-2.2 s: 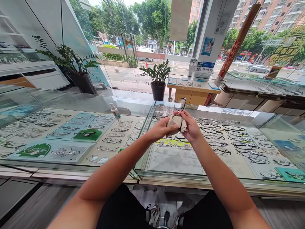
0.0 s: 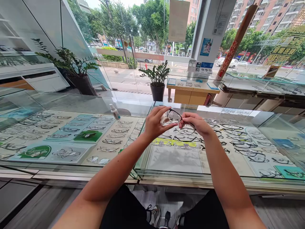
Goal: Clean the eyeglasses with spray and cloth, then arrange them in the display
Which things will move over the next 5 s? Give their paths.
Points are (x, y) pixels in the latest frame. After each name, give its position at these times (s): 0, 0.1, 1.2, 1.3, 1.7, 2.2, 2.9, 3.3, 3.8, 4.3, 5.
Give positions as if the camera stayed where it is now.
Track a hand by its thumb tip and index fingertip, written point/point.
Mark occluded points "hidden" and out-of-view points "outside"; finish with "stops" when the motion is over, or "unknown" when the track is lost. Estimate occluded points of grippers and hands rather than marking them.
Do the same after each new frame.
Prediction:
black-framed eyeglasses: (181, 118) (181, 118) (179, 82) (182, 67) (182, 65) (184, 70) (187, 72) (188, 75) (191, 76) stops
beige cleaning cloth: (164, 119) (163, 118) (152, 90) (150, 78) (149, 78) (154, 82) (153, 82) (156, 84) (160, 86) stops
left hand: (178, 124)/(171, 108) (177, 123)/(170, 107) (173, 91)/(155, 70) (175, 79)/(154, 55) (175, 76)/(154, 53) (176, 81)/(161, 63) (175, 83)/(165, 65) (178, 84)/(166, 68) (183, 86)/(169, 71) (182, 86)/(170, 71) (180, 84)/(170, 71)
right hand: (182, 118)/(183, 121) (184, 115)/(184, 116) (201, 91)/(202, 78) (197, 89)/(208, 61) (197, 85)/(209, 64) (199, 84)/(207, 65) (202, 86)/(206, 68) (198, 87)/(204, 72) (202, 87)/(206, 74) (202, 87)/(209, 73) (202, 86)/(211, 73)

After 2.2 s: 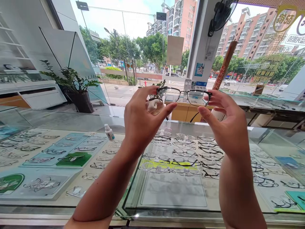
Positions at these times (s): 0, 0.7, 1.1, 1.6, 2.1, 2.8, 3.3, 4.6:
black-framed eyeglasses: (183, 95) (187, 97) (187, 99) (191, 100) (191, 100) (192, 101) (192, 101) (175, 101)
beige cleaning cloth: (154, 106) (154, 106) (156, 108) (160, 110) (159, 109) (159, 109) (159, 109) (142, 103)
left hand: (177, 105)/(161, 89) (175, 107)/(165, 91) (179, 109)/(166, 94) (183, 111)/(169, 96) (183, 110)/(170, 96) (181, 109)/(170, 96) (182, 109)/(170, 94) (161, 109)/(157, 97)
right hand: (199, 108)/(205, 90) (202, 109)/(204, 92) (198, 110)/(202, 95) (201, 111)/(204, 97) (202, 110)/(207, 97) (202, 110)/(209, 96) (201, 111)/(208, 97) (191, 112)/(193, 98)

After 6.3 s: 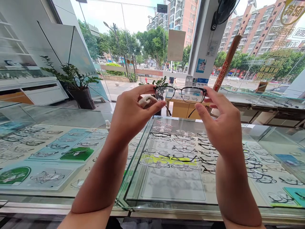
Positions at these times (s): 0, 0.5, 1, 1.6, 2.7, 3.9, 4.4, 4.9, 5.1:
black-framed eyeglasses: (178, 93) (188, 92) (187, 90) (182, 88) (184, 90) (187, 92) (186, 92) (187, 93) (187, 94)
beige cleaning cloth: (147, 101) (156, 104) (154, 103) (153, 102) (152, 104) (155, 104) stops
left hand: (168, 103)/(159, 91) (177, 102)/(165, 86) (176, 101)/(165, 84) (173, 99)/(159, 77) (171, 98)/(151, 68) (177, 102)/(158, 76) (179, 105)/(158, 75) (179, 106)/(159, 78) (179, 108)/(159, 80)
right hand: (196, 105)/(199, 86) (203, 103)/(204, 86) (202, 104)/(206, 84) (197, 103)/(206, 81) (222, 92)/(213, 87) (224, 93)/(214, 88) (220, 91)/(210, 88) (215, 92)/(207, 92) (214, 93)/(206, 93)

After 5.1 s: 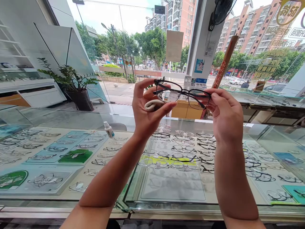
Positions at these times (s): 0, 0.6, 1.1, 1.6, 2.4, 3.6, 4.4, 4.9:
black-framed eyeglasses: (184, 95) (188, 112) (190, 110) (185, 101) (170, 119) (162, 149) stops
beige cleaning cloth: (154, 105) (161, 111) (162, 110) (165, 111) (162, 115) (159, 141) (158, 137) (159, 137)
left hand: (177, 108)/(157, 81) (183, 120)/(173, 90) (185, 117)/(174, 89) (191, 110)/(183, 114) (167, 120)/(167, 121) (157, 144)/(158, 146) (160, 139)/(160, 139) (160, 138)/(160, 140)
right hand: (212, 93)/(204, 93) (189, 109)/(188, 113) (190, 107)/(189, 112) (187, 104)/(184, 108) (210, 95)/(201, 109) (196, 120)/(204, 131) (197, 118)/(205, 131) (194, 119)/(203, 133)

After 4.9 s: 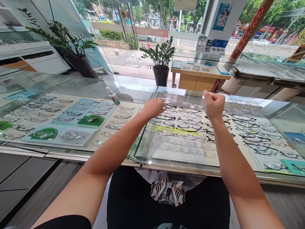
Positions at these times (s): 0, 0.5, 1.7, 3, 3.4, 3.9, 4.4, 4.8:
beige cleaning cloth: (163, 108) (161, 100) (166, 101) (161, 95) (166, 99) (164, 98) (143, 104) (138, 106)
clear-framed eyeglasses: (170, 106) (171, 101) (178, 99) (173, 93) (179, 97) (182, 96) (189, 94) (189, 94)
left hand: (164, 108)/(164, 111) (167, 103)/(165, 104) (180, 103)/(176, 105) (178, 97)/(173, 100) (180, 102)/(176, 104) (177, 99)/(177, 100) (146, 102)/(142, 98) (132, 88)/(125, 80)
right hand: (204, 89)/(212, 105) (200, 91)/(207, 103) (197, 93)/(196, 95) (186, 107)/(186, 98) (174, 108)/(174, 103) (178, 105)/(178, 101) (185, 103)/(181, 101) (185, 103)/(182, 101)

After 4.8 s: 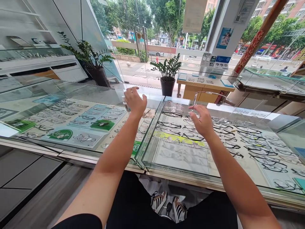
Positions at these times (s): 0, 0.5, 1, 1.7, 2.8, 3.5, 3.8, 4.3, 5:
clear-framed eyeglasses: (195, 104) (197, 104) (198, 103) (189, 109) (191, 107) (193, 107) stops
small white spray bottle: (127, 106) (124, 101) (139, 92) (166, 106) (181, 114) (127, 98) (128, 99) (129, 101) (130, 102)
left hand: (143, 97)/(138, 90) (129, 104)/(121, 100) (145, 92)/(142, 92) (163, 88)/(166, 110) (186, 111)/(176, 123) (133, 101)/(129, 97) (136, 101)/(130, 99) (132, 99)/(122, 95) (151, 114)/(147, 112)
right hand: (191, 112)/(188, 111) (192, 112)/(189, 110) (194, 110)/(190, 108) (188, 116)/(183, 117) (191, 110)/(185, 110) (194, 109)/(188, 109) stops

